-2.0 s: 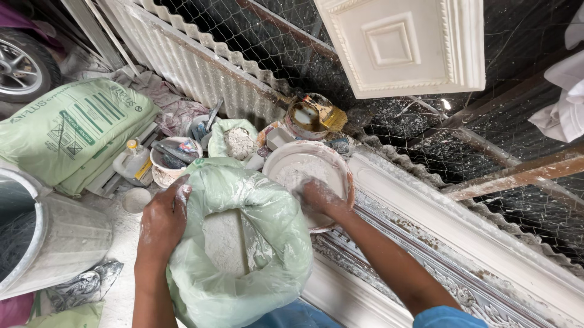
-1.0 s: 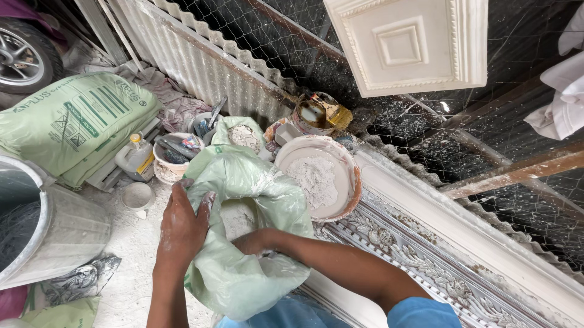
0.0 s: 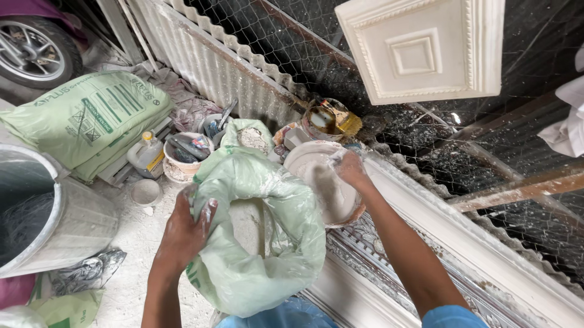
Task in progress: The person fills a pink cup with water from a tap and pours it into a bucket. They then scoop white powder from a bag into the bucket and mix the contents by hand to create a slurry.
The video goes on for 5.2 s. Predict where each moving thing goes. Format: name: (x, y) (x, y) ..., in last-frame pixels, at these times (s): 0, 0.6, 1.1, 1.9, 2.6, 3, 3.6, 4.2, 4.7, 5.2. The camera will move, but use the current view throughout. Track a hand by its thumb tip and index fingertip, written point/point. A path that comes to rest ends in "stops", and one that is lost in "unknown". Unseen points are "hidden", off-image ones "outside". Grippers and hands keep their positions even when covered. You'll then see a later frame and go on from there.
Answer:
light green powder sack: (257, 232) (262, 213) (267, 220) (239, 209) (131, 296) (104, 291) (112, 265) stops
left hand: (214, 202)/(194, 187) (195, 251)/(205, 235) (205, 237)/(210, 236) (104, 319)/(110, 293) (53, 327)/outside (33, 307)/(45, 306) (77, 284)/(58, 272) (226, 223)/(223, 211) (247, 212)/(241, 201) (260, 195)/(257, 183)
right hand: (332, 162)/(343, 159) (274, 146)/(286, 118) (253, 186)/(268, 150) (267, 146)/(273, 126) (130, 255)/(134, 240) (92, 251)/(93, 244) (148, 268)/(162, 251) (335, 207)/(330, 185) (300, 196)/(302, 193) (341, 185)/(344, 173)

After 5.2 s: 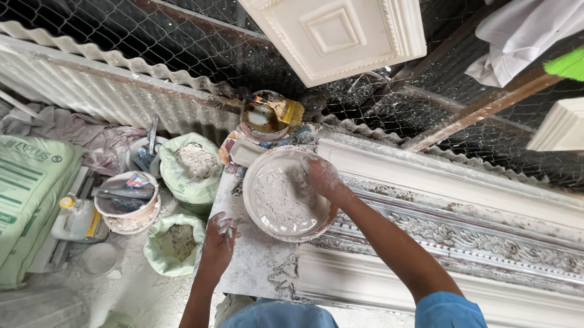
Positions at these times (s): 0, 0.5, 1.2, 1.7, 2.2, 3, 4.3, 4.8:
plaster-coated orange mixing bucket: (291, 193) (291, 193) (289, 194) (255, 224) (242, 246) stops
left hand: (232, 227)/(223, 215) (258, 215)/(251, 218) (261, 215)/(260, 224) (217, 244)/(213, 254) (200, 264)/(193, 278) (181, 235)/(185, 237) (191, 232)/(186, 233) (192, 231)/(187, 233)
right hand: (305, 175)/(304, 162) (321, 171)/(318, 163) (320, 164)/(321, 162) (296, 188)/(297, 184) (287, 209)/(290, 202) (285, 202)/(283, 191) (267, 221)/(262, 211) (279, 206)/(276, 202)

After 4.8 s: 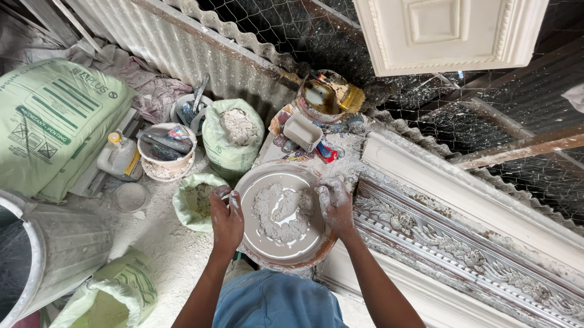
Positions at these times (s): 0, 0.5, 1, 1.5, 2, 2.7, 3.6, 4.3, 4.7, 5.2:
left hand: (235, 191)/(228, 192) (234, 193)/(228, 191) (234, 191)/(223, 190) (232, 194)/(222, 190) (243, 198)/(227, 180) (240, 196)/(222, 179) (193, 208)/(194, 197) (233, 193)/(240, 182) (272, 200)/(283, 184) (286, 206)/(288, 185)
right hand: (323, 188)/(321, 183) (322, 189)/(321, 182) (321, 189)/(320, 183) (320, 189)/(319, 183) (317, 192)/(315, 187) (307, 203)/(303, 186) (301, 195)/(298, 180) (315, 194)/(310, 182) (294, 201)/(295, 192) (302, 194)/(297, 178)

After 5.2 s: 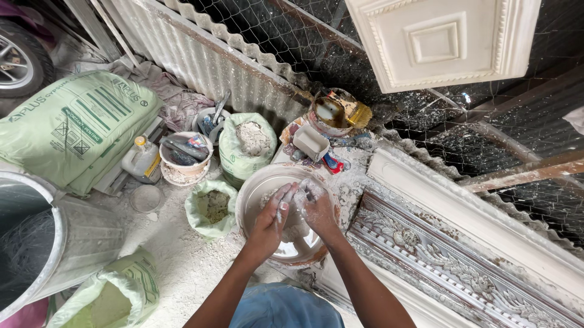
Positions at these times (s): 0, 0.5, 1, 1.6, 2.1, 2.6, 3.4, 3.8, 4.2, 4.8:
left hand: (287, 203)/(292, 185) (268, 202)/(267, 186) (222, 186)/(232, 190) (244, 189)/(230, 181) (244, 189)/(229, 181) (244, 188)/(232, 182) (244, 190)/(230, 179) (244, 188)/(231, 180) stops
right hand: (305, 199)/(302, 184) (349, 170)/(349, 167) (303, 194)/(302, 184) (272, 188)/(275, 187) (275, 194)/(281, 190) (286, 229)/(287, 222) (273, 202)/(276, 203) (271, 233)/(273, 227) (274, 228)/(275, 224) (260, 221)/(259, 218)

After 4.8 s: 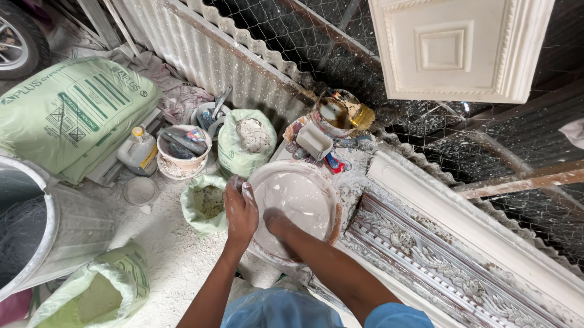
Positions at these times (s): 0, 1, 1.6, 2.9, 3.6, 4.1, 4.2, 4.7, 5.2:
right hand: (260, 218)/(258, 214) (288, 212)/(285, 215) (272, 217)/(270, 218) (276, 219)/(273, 219) (283, 224)/(281, 224) (274, 230)/(272, 229) (277, 229)/(275, 228) (273, 229)/(271, 228) (293, 218)/(287, 214)

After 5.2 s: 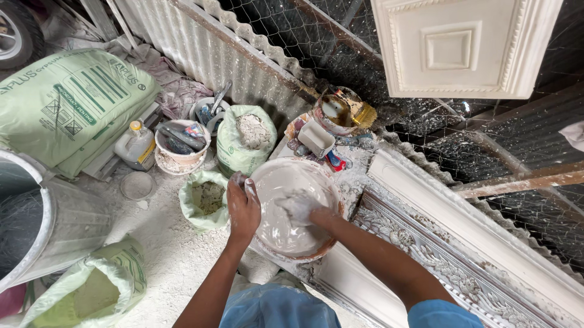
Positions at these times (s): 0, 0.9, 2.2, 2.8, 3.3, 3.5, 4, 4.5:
right hand: (294, 216)/(287, 211) (280, 225)/(276, 222) (279, 230)/(278, 229) (279, 228)/(279, 227) (296, 227)/(298, 227) (286, 216)/(288, 217) (276, 227)/(279, 228) (286, 222)/(291, 223)

